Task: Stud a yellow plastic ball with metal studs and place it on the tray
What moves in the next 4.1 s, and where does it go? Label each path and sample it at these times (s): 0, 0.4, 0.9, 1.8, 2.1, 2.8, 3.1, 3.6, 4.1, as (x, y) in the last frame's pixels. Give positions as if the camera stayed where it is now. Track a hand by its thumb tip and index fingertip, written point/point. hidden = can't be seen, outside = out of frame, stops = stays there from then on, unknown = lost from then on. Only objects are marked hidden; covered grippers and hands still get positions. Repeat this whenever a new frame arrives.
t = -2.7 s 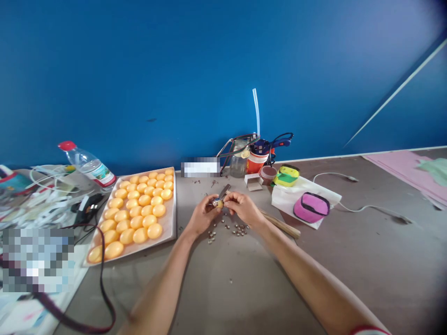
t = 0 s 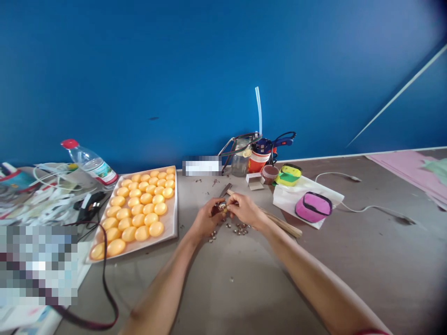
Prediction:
yellow ball with metal studs: (221, 207) (222, 207) (215, 200) (213, 198) (213, 199) (211, 198) stops
wooden-handled hammer: (265, 214) (265, 214) (265, 214) (263, 210) (248, 200) (246, 200) (243, 202) (241, 210) (240, 206)
left hand: (225, 214)/(224, 202) (225, 214)/(225, 202) (215, 201)/(215, 193) (216, 201)/(212, 192) (217, 202)/(213, 192) (215, 200)/(209, 191) (215, 201)/(211, 192) (214, 201)/(211, 193) (210, 199)/(208, 193)
right hand: (230, 207)/(229, 208) (231, 207)/(230, 208) (228, 206)/(226, 209) (244, 197)/(242, 197) (238, 195)/(236, 202) (236, 196)/(236, 203) (236, 197)/(235, 205) stops

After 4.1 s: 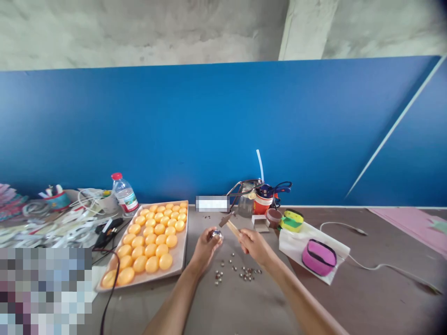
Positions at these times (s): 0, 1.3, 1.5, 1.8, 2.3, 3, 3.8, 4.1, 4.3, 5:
yellow ball with metal studs: (217, 236) (209, 237) (208, 236) (208, 235) (207, 234) (207, 235) (208, 234) (207, 236) (211, 237) (208, 240)
wooden-handled hammer: (247, 245) (240, 252) (241, 251) (240, 251) (242, 254) (242, 257) (243, 255) (241, 261) (248, 257) (247, 260)
left hand: (219, 235)/(217, 229) (203, 226)/(210, 236) (203, 225)/(212, 232) (212, 230)/(213, 231) (217, 235)/(214, 232) (217, 235)/(215, 233) (214, 233)/(213, 231) (213, 232)/(212, 231) (209, 229)/(212, 228) (200, 226)/(210, 230)
right hand: (240, 235)/(241, 245) (231, 236)/(235, 249) (231, 237)/(235, 248) (230, 247)/(231, 248) (229, 240)/(229, 242) (231, 242)/(230, 243) (230, 243)/(230, 245) (230, 245)/(230, 247) (232, 240)/(232, 242) (231, 245)/(231, 247)

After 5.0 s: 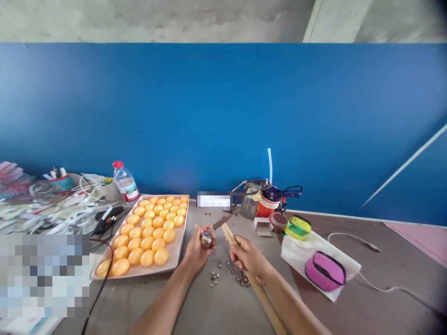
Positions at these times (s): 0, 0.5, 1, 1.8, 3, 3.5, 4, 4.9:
wooden-handled hammer: (246, 266) (245, 266) (243, 271) (249, 264) (243, 260) (261, 246) (270, 256) (270, 256)
right hand: (230, 247)/(230, 249) (230, 248)/(230, 249) (227, 255)/(229, 257) (234, 243)/(235, 249) (234, 249)/(235, 254) (251, 238)/(248, 232) (244, 242)/(238, 237) (237, 246)/(239, 246)

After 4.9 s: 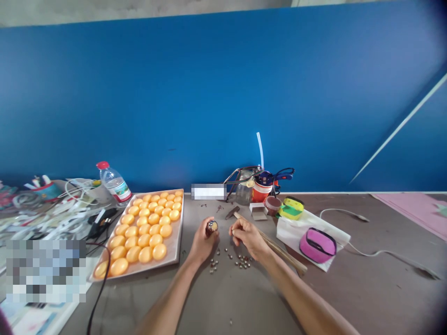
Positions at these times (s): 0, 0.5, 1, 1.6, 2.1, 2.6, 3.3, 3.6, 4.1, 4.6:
yellow ball with metal studs: (212, 227) (216, 229) (221, 233) (222, 235) (222, 236) (218, 231) (217, 231) (218, 231) stops
left hand: (216, 232)/(213, 220) (218, 236)/(217, 222) (223, 240)/(222, 225) (222, 242)/(225, 228) (221, 242)/(225, 229) (221, 239)/(220, 224) (220, 237)/(218, 224) (221, 238)/(219, 224) (221, 238)/(220, 225) (223, 240)/(223, 225)
right hand: (234, 233)/(235, 233) (229, 230)/(228, 228) (228, 232)/(227, 234) (227, 234)/(228, 236) (227, 234)/(230, 235) (230, 237)/(229, 236) (230, 244)/(228, 249) (231, 230)/(233, 232) (229, 231)/(230, 229) (228, 234)/(228, 236)

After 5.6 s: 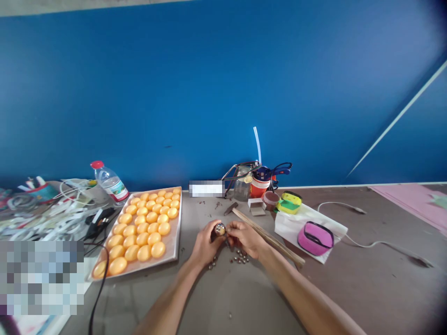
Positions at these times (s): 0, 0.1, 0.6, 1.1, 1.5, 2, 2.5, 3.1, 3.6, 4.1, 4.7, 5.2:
right hand: (225, 230)/(228, 232) (225, 230)/(228, 232) (225, 231)/(228, 233) (226, 233)/(229, 233) (226, 233)/(229, 234) (229, 227)/(231, 229) (232, 247)/(226, 245) (231, 228)/(228, 230) (227, 227)/(227, 228) (227, 231)/(225, 231) (229, 232)/(226, 233) (231, 233)/(228, 233)

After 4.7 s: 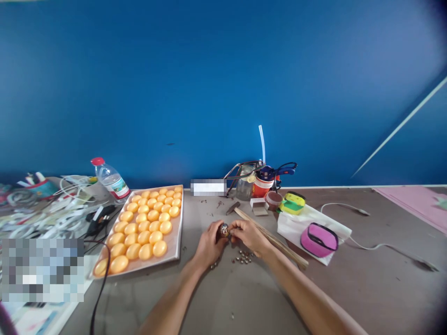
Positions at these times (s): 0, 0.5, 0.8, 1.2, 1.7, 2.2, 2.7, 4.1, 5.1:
left hand: (224, 239)/(225, 224) (223, 239)/(226, 225) (224, 239)/(226, 225) (224, 239)/(225, 224) (223, 234)/(221, 220) (221, 231)/(218, 218) (222, 235)/(220, 220) (224, 236)/(224, 222) (223, 237)/(225, 223)
right hand: (231, 232)/(229, 232) (233, 233)/(231, 233) (232, 232)/(233, 232) (230, 231)/(234, 231) (234, 233)/(231, 233) (235, 241)/(230, 245) (231, 227)/(230, 228) (230, 231)/(229, 233) (228, 230)/(229, 232)

